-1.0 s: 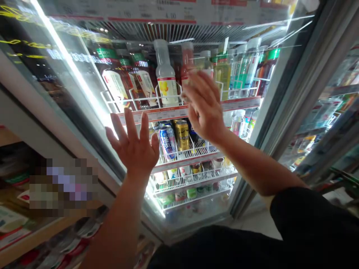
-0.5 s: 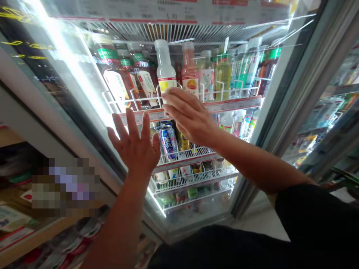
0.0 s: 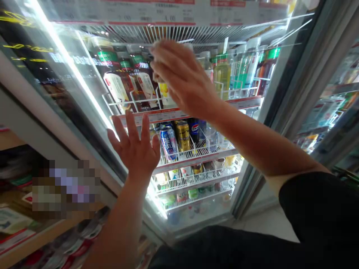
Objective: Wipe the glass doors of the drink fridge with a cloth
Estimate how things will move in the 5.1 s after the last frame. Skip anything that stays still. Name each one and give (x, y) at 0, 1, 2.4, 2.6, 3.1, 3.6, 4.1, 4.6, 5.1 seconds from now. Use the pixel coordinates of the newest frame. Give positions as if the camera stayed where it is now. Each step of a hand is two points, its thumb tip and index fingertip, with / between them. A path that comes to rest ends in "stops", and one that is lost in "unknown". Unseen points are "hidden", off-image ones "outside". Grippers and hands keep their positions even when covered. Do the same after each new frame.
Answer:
crumpled beige cloth: (159, 58) (216, 5) (237, 66) (260, 58) (218, 94) (214, 91) (203, 102) (190, 118) (167, 111)
right hand: (167, 67)/(159, 68) (211, 12)/outside (241, 71)/(235, 51) (252, 71)/(253, 47) (226, 96)/(218, 80) (209, 104)/(199, 85) (201, 116)/(187, 97) (196, 129)/(180, 119) (177, 121)/(157, 114)

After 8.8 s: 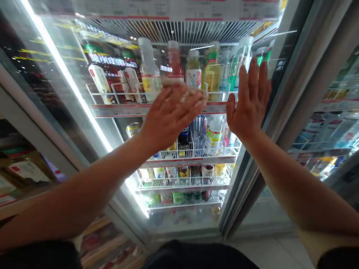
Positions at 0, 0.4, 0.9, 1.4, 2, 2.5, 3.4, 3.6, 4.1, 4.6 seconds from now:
crumpled beige cloth: (185, 93) (81, 24) (110, 16) (100, 21) (166, 28) (141, 40) (98, 61) (167, 122) (168, 131) (160, 138)
left hand: (189, 121)/(209, 107) (110, 61)/(104, 19) (128, 39)/(134, 0) (131, 55)/(126, 8) (178, 60)/(189, 38) (161, 67)/(164, 42) (117, 94)/(114, 63) (158, 133)/(176, 121) (160, 141)/(176, 136) (153, 147)/(170, 143)

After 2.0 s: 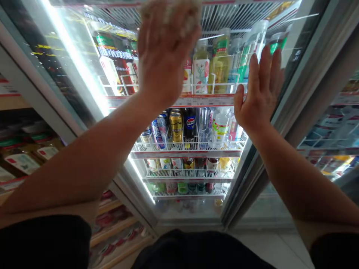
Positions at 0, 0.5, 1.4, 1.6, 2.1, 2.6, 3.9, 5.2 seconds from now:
crumpled beige cloth: (174, 13) (149, 28) (108, 51) (173, 113) (174, 123) (166, 129) (94, 97) (129, 99)
left hand: (185, 49)/(198, 24) (168, 57)/(171, 30) (126, 85)/(123, 53) (165, 123)/(182, 112) (167, 132)/(182, 127) (160, 138)/(176, 134) (118, 120)/(116, 101) (137, 117)/(146, 102)
right hand: (238, 87)/(248, 55) (238, 87)/(249, 57) (238, 88)/(250, 58) (239, 88)/(249, 57) (238, 89)/(251, 59) (239, 89)/(250, 58) (229, 106)/(246, 76) (233, 108)/(247, 79)

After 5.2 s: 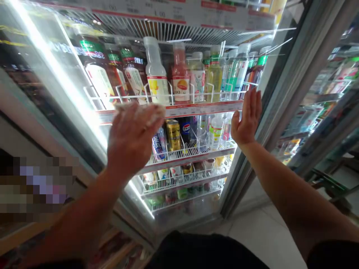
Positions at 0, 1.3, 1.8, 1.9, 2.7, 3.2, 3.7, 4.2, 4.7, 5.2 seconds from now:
crumpled beige cloth: (143, 114) (198, 89) (196, 92) (190, 86) (117, 54) (120, 77) (114, 72) (128, 91) (98, 73) (92, 86)
left hand: (150, 132)/(162, 116) (195, 106)/(210, 97) (194, 106)/(207, 99) (192, 105)/(206, 99) (135, 91)/(148, 68) (140, 112)/(146, 80) (142, 112)/(145, 83) (146, 116)/(154, 96) (118, 106)/(127, 81) (111, 112)/(121, 94)

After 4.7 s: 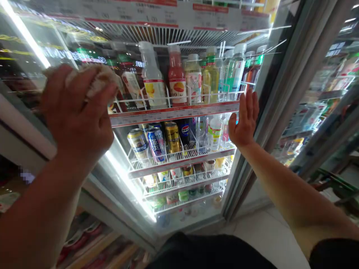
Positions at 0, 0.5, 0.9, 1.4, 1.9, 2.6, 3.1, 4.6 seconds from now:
crumpled beige cloth: (90, 80) (85, 93) (151, 108) (175, 121) (182, 131) (212, 72) (207, 70) (206, 95)
left hand: (113, 111)/(120, 87) (106, 118)/(115, 100) (154, 126)/(166, 108) (174, 141)/(180, 123) (162, 139)/(154, 116) (161, 139)/(154, 116) (161, 140)/(154, 117) (164, 140)/(153, 116)
right hand: (233, 116)/(243, 94) (233, 116)/(243, 93) (234, 115)/(244, 91) (185, 138)/(169, 126) (190, 142)/(179, 130) (207, 89)/(202, 70) (202, 74)/(199, 64) (206, 106)/(199, 88)

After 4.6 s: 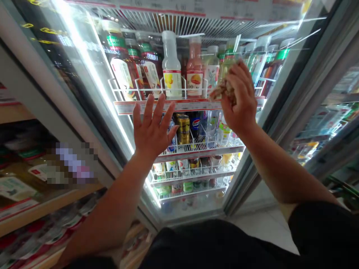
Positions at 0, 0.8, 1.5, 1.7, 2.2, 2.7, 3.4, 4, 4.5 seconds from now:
crumpled beige cloth: (227, 87) (221, 98) (227, 93) (228, 89) (229, 77) (236, 4) (188, 90) (204, 81) (229, 103)
left hand: (179, 129)/(174, 104) (175, 122)/(170, 99) (175, 123)/(170, 99) (174, 122)/(170, 99) (175, 122)/(170, 99) (175, 122)/(168, 99) (150, 113)/(124, 87) (147, 115)/(123, 86) (148, 115)/(123, 87)
right hand: (225, 98)/(222, 79) (219, 108)/(210, 101) (219, 100)/(217, 90) (219, 97)/(214, 91) (223, 85)/(219, 67) (225, 28)/outside (192, 111)/(175, 99) (201, 104)/(188, 82) (221, 112)/(216, 94)

